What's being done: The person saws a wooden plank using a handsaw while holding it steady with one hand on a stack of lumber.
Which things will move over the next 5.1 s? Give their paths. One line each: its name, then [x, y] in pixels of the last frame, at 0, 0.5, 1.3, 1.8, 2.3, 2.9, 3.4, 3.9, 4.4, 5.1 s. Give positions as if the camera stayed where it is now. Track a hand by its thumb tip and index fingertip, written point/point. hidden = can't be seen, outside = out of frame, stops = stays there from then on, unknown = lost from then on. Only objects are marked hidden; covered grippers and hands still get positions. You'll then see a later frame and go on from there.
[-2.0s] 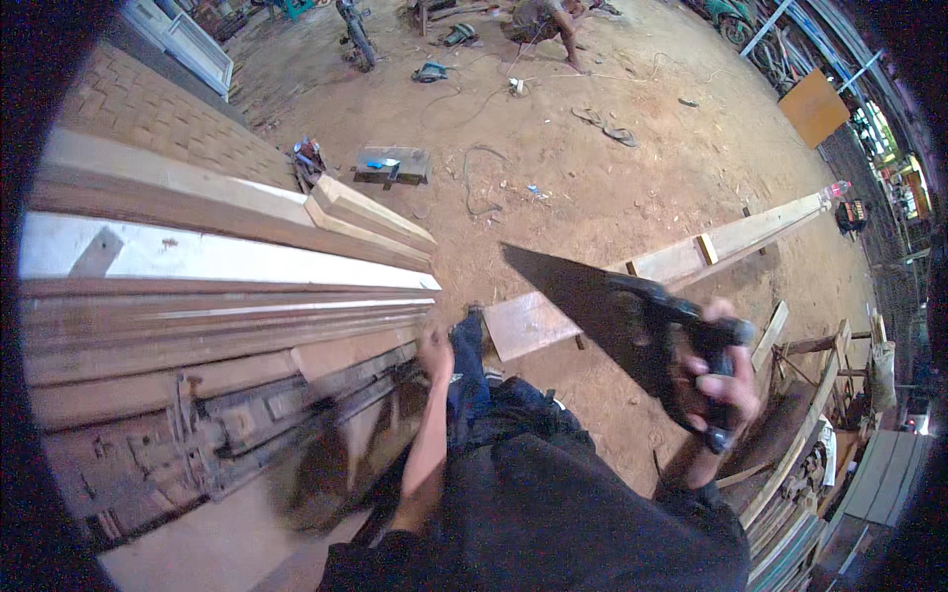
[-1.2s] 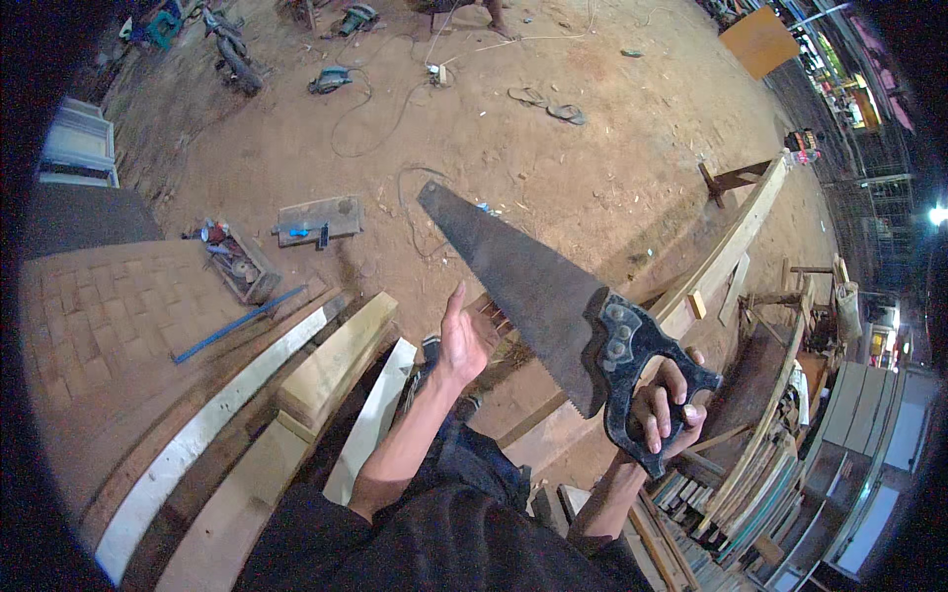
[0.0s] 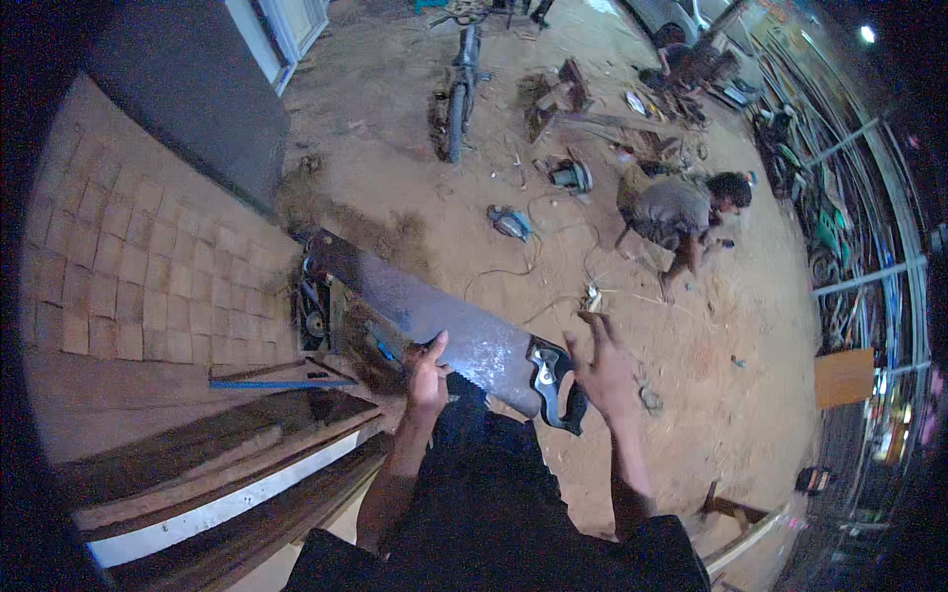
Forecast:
handsaw with black handle: [452, 333] [389, 194] [372, 24] outside outside outside outside outside outside outside
left hand: [443, 340]/[437, 331] [368, 198]/[369, 197] [301, 132]/[300, 142] [297, 100]/[297, 108] outside outside/[392, 2] outside outside outside outside
right hand: [575, 342]/[587, 320] [419, 171]/[442, 184] [394, 19]/[402, 35] outside outside outside outside outside outside outside

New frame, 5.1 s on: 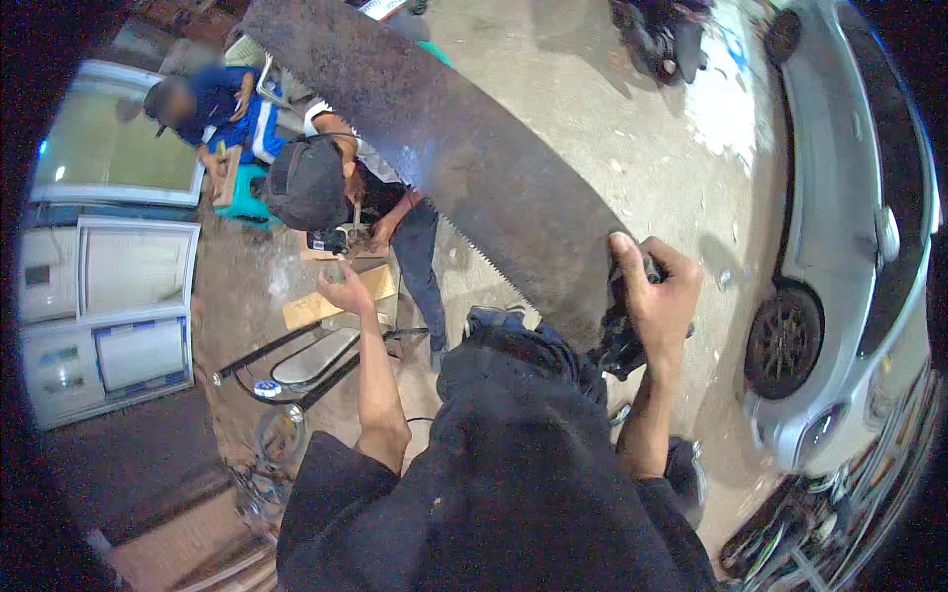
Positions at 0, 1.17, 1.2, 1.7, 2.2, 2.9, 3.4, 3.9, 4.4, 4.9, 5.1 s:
handsaw with black handle: [481, 192] [519, 3] outside outside [531, 9] [464, 82] [461, 96] [457, 107] stops
left hand: [344, 259]/[326, 267] [339, 265]/[337, 289] [340, 263]/[338, 287] [325, 246]/[325, 275] [418, 95]/[394, 108] [508, 109]/[506, 115] [501, 131]/[506, 132] stops
right hand: [615, 242]/[637, 274] outside/[623, 15] outside/[623, 13] outside outside/[597, 10] [492, 61]/[508, 61] [486, 78]/[499, 78] stops

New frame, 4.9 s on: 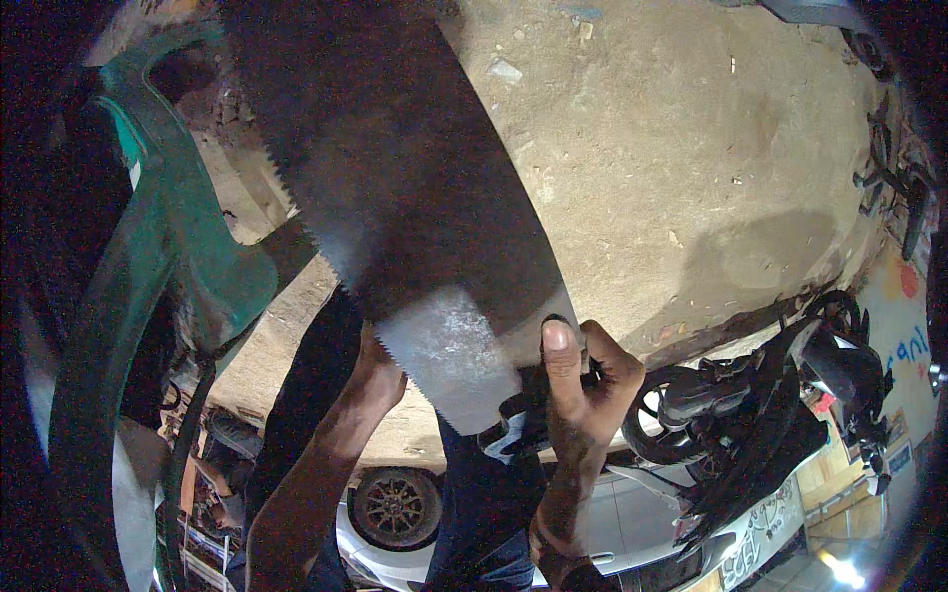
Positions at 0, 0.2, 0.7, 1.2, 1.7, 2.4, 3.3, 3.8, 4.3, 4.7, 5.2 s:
handsaw with black handle: [397, 185] [392, 186] [387, 187] [390, 191] [494, 256] [616, 339] [608, 547] [285, 552] [132, 497] [89, 478] hidden
left hand: [400, 299]/[417, 296] [399, 299]/[416, 296] [393, 301]/[412, 297] [395, 297]/[413, 293] [412, 285]/[429, 282] [462, 326]/[470, 326] [340, 556]/[335, 539] [429, 523]/[442, 520] [248, 508]/[254, 501] [185, 469]/[192, 463] [115, 411]/[120, 408]
right hand: [542, 322]/[557, 364] [536, 321]/[551, 357] [535, 320]/[551, 358] [535, 324]/[550, 356] [604, 354]/[611, 394] [670, 423]/[652, 446] [648, 565]/[682, 544] [266, 571]/[278, 558] [147, 509]/[159, 507] [74, 473]/[83, 469] unknown

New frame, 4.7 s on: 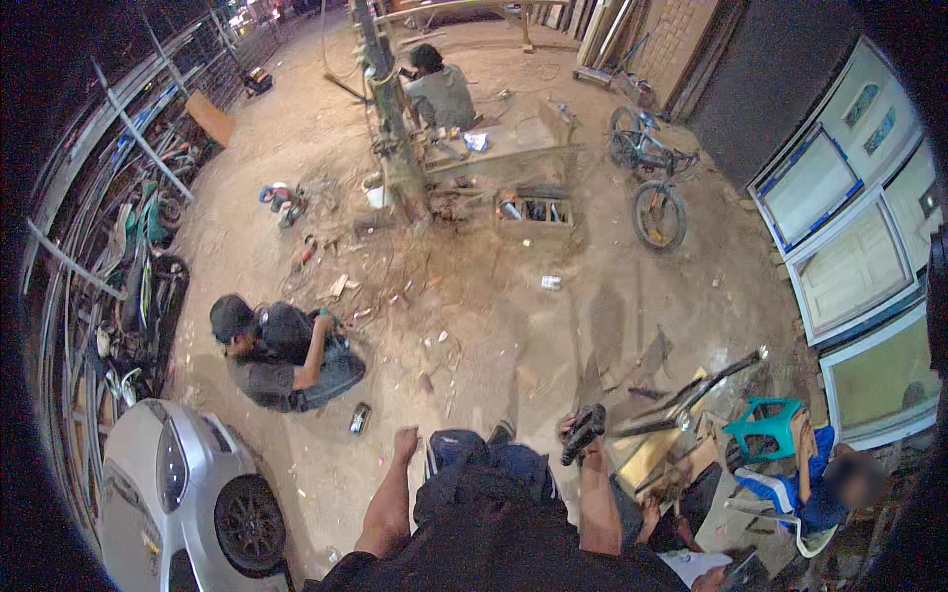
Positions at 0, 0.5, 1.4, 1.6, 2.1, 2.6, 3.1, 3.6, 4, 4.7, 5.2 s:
handsaw with black handle: [582, 431] [658, 337] [792, 240] [806, 227] [810, 181] [782, 133] [730, 82] [675, 63] [636, 48] [613, 25] [611, 17]
left hand: [439, 427]/[439, 431] [503, 334]/[498, 337] [800, 233]/[792, 233] [814, 217]/[805, 219] [816, 159]/[813, 169] [780, 120]/[782, 129] [739, 79]/[738, 84] [727, 11]/[730, 13] outside [601, 4]/[602, 7] [594, 10]/[589, 12]
right hand: [608, 427]/[589, 424] [664, 330]/[651, 332] [776, 238]/[766, 242] [792, 230]/[783, 234] [804, 204]/[802, 203] [793, 145]/[789, 149] [738, 93]/[736, 96] [677, 62]/[678, 65] [638, 44]/[638, 47] [619, 25]/[620, 25] [615, 18]/[616, 19]

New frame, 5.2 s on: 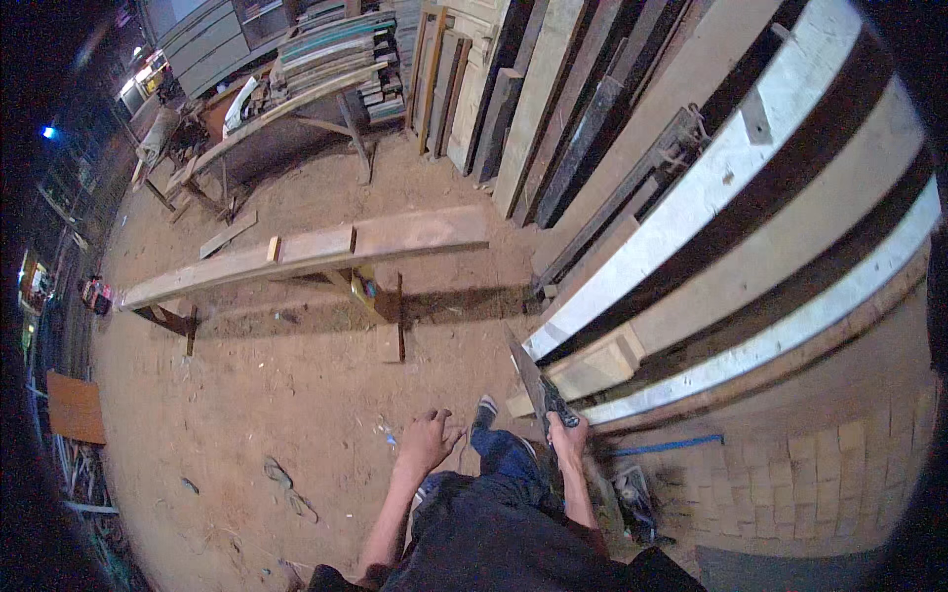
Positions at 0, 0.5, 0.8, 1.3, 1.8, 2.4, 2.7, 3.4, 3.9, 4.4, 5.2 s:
handsaw with black handle: [538, 386] [549, 262] [539, 218] [478, 168] [467, 162] [443, 144] [417, 127] [399, 79] [401, 65] [392, 48] [383, 47]
left hand: [461, 435]/[443, 420] [471, 294]/[452, 290] [461, 258]/[439, 243] [458, 259]/[433, 253] [465, 264]/[434, 261] [477, 262]/[442, 264] [472, 271]/[448, 271] [372, 176]/[379, 184] [355, 110]/[355, 115] [365, 81]/[365, 76] [363, 81]/[360, 79]
right hand: [551, 414]/[557, 417] [563, 277]/[572, 283] [554, 228]/[559, 235] [503, 169]/[507, 171] [473, 156]/[477, 157] [446, 139]/[450, 138] [424, 122]/[428, 122] [407, 78]/[409, 78] [406, 66]/[407, 67] [395, 48]/[398, 49] [384, 45]/[388, 45]

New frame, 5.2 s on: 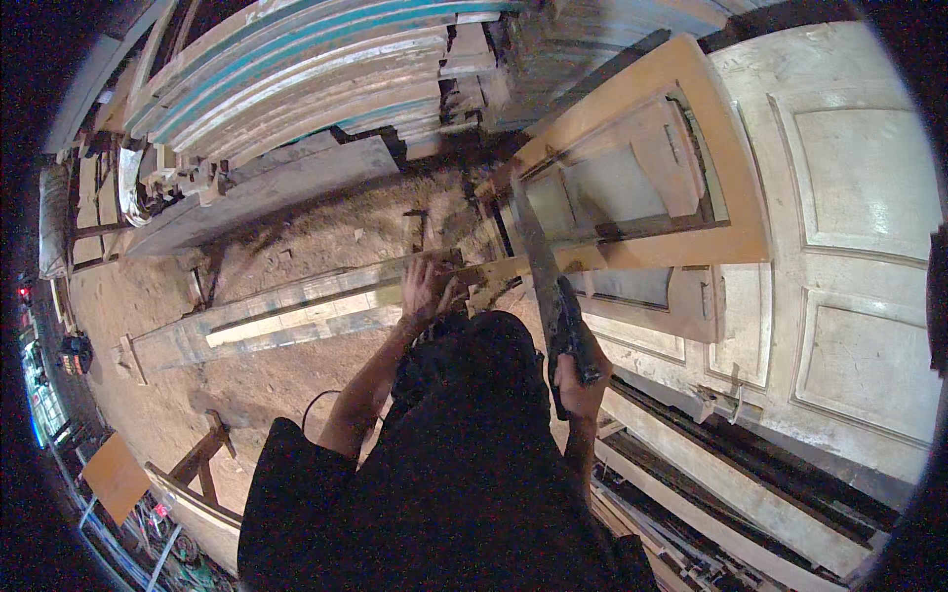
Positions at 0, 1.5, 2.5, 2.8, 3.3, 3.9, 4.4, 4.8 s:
handsaw with black handle: [548, 289] [494, 312] [491, 294] [496, 317] [489, 288] [493, 312] [489, 292] [488, 282]
right hand: [565, 350]/[574, 326] [505, 393]/[521, 354] [490, 360]/[508, 322] [500, 390]/[518, 347] [494, 372]/[511, 328] [503, 396]/[517, 349] [494, 375]/[513, 327] [484, 369]/[508, 318]

